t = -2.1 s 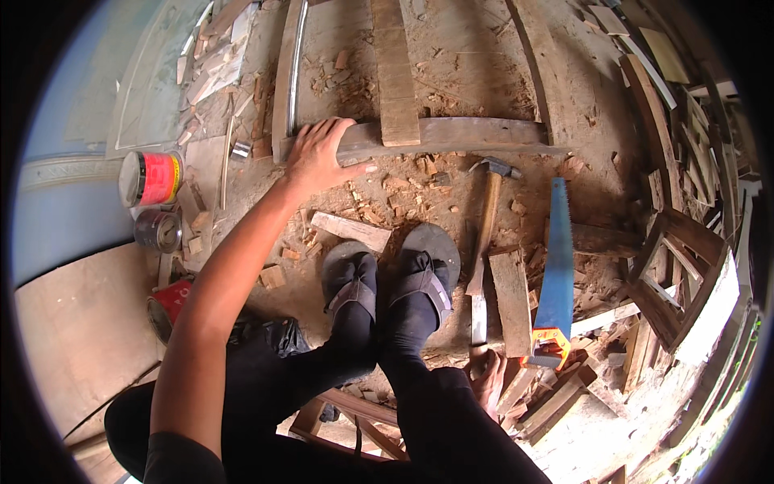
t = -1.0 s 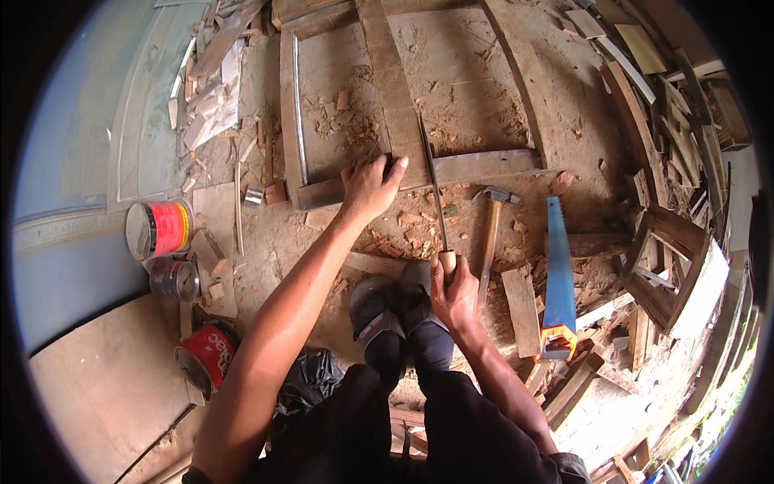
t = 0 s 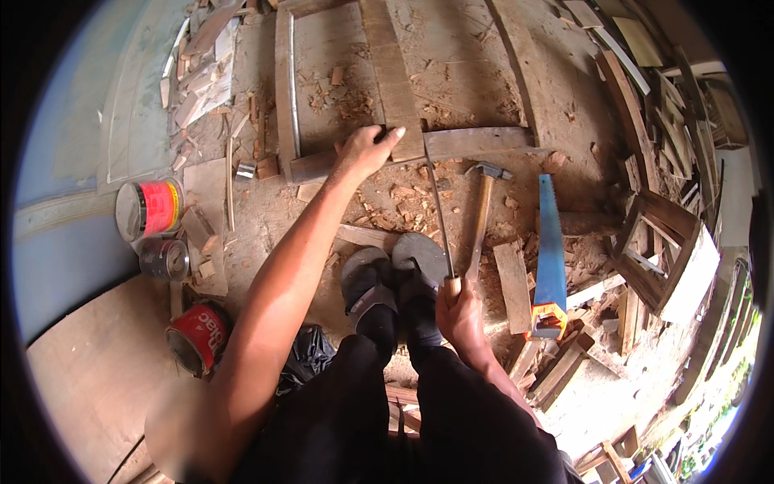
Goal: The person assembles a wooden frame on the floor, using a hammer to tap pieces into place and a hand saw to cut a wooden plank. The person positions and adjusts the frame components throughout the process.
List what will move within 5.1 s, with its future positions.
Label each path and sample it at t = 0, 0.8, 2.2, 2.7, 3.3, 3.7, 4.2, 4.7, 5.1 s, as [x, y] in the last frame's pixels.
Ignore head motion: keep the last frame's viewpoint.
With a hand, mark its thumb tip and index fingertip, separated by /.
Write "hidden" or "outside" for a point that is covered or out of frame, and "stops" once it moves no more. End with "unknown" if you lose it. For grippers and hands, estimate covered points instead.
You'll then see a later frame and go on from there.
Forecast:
machete with wooden handle: [443, 230] [399, 194] [397, 189] [401, 225] [433, 319] [551, 266] [592, 201] [585, 217] [585, 217]
long wooden plank: [391, 67] [395, 83] stops
left hand: [404, 128]/[391, 139] [382, 144]/[369, 133] [388, 142]/[369, 150] [387, 188]/[379, 160] [387, 182]/[379, 152] [378, 209]/[371, 175] [390, 251]/[391, 227] [407, 270]/[409, 252] [405, 268]/[405, 255]
right hand: [442, 289]/[453, 287] [397, 247]/[414, 252] [403, 234]/[414, 235] [407, 257]/[420, 252] [450, 346]/[457, 346] [528, 293]/[542, 291] [581, 227]/[593, 225] [546, 275]/[558, 263] [562, 268]/[570, 270]

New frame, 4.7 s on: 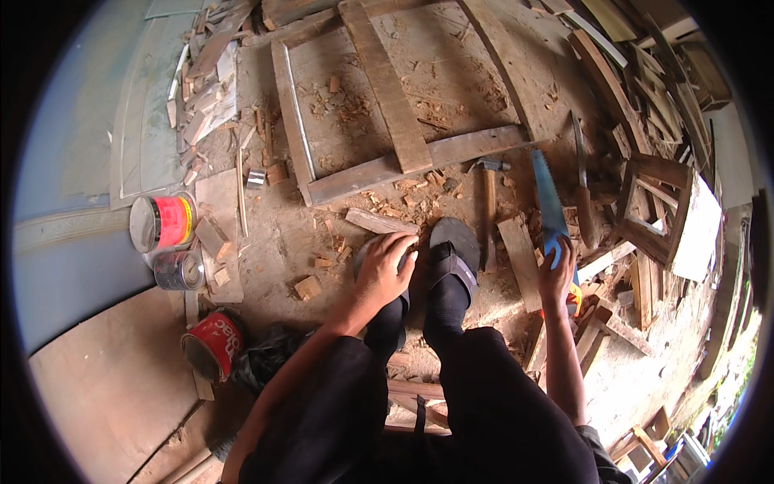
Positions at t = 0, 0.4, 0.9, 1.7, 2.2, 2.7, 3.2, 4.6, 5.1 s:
hand saw with orange handle: [553, 225] [556, 231] [598, 184] [354, 229] [286, 263] [343, 278] [394, 302] [398, 205] [398, 205]
left hand: [415, 254]/[415, 236] [413, 252]/[412, 239] [410, 265]/[415, 258] [292, 263]/[310, 240] [218, 279]/[229, 281] [296, 388]/[318, 321] [280, 218]/[309, 215] [305, 218]/[306, 219] [310, 215]/[310, 214]
right hand: [552, 250]/[562, 235] [567, 243]/[575, 245] [581, 222]/[585, 225] [390, 240]/[388, 245] [390, 235]/[361, 261] [398, 282]/[382, 286] [448, 286]/[432, 290] [467, 185]/[478, 177] [475, 183]/[485, 172]

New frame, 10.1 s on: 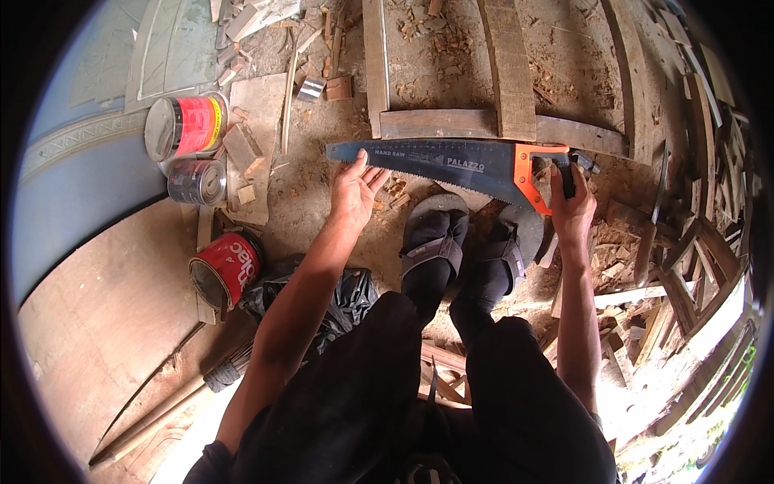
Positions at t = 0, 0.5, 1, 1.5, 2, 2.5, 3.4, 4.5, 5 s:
hand saw with orange handle: [469, 166] [469, 165] [473, 167] [473, 169] [474, 169] [479, 175] [478, 193] [631, 159] [635, 151]
left hand: [363, 151]/[363, 149] [363, 150]/[363, 150] [367, 152]/[366, 152] [366, 155]/[364, 152] [368, 157]/[369, 157] [370, 159]/[369, 162] [358, 162]/[362, 167] [462, 131]/[449, 102] [467, 144]/[451, 112]
right hand: [556, 171]/[570, 163] [555, 171]/[569, 163] [561, 171]/[570, 166] [557, 174]/[570, 164] [560, 172]/[570, 166] [565, 178]/[571, 175] [557, 194]/[565, 199] [628, 219]/[643, 223] [624, 77]/[594, 73]

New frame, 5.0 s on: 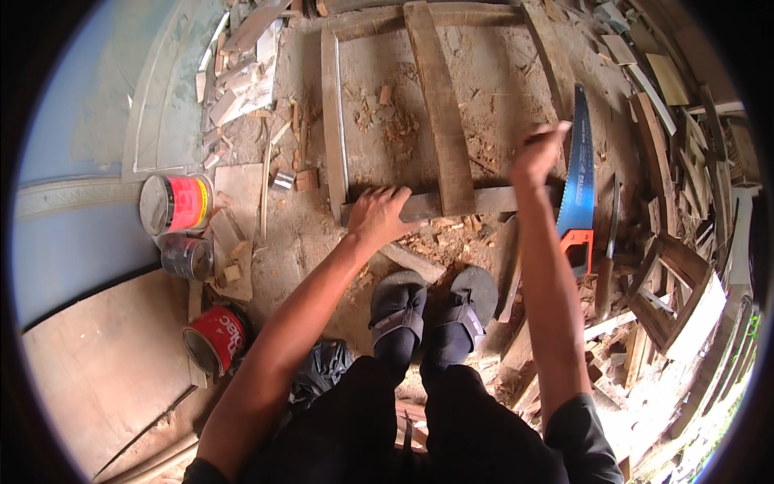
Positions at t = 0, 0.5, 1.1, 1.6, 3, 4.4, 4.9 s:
hand saw with orange handle: [578, 200] [578, 200] [578, 200] [578, 200] [579, 206] [299, 61] [315, 60]
left hand: [422, 222]/[406, 194] [419, 226]/[403, 197] [425, 228]/[404, 195] [421, 224]/[399, 193] [353, 168]/[325, 144] [234, 90]/[248, 83] [261, 85]/[271, 80]
right hand: [562, 129]/[533, 133] [481, 117]/[483, 122] [431, 151]/[461, 141] [427, 146]/[457, 154] [580, 223]/[591, 226] [446, 77]/[466, 73] [444, 89]/[464, 83]

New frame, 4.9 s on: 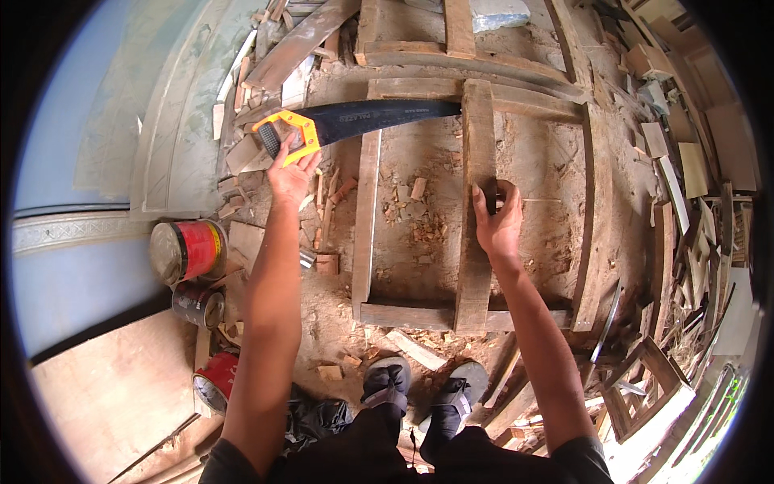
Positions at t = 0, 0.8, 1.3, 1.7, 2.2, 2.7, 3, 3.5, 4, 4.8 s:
hand saw with orange handle: [345, 122] [348, 176] [492, 182] [512, 174] [479, 215] [433, 135] [446, 121] stops
left hand: [283, 142]/[294, 133] [315, 246]/[329, 215] [419, 296]/[422, 272] [376, 264]/[349, 225] [395, 194]/[401, 193] [370, 122]/[378, 127] [395, 113]/[392, 119] [394, 113]/[387, 118] stops
right hand: [477, 192]/[498, 185] [422, 213]/[424, 201] [499, 212]/[495, 206] [544, 191]/[537, 189] [524, 206]/[524, 209] [508, 148]/[532, 131] [528, 143]/[543, 135] stops

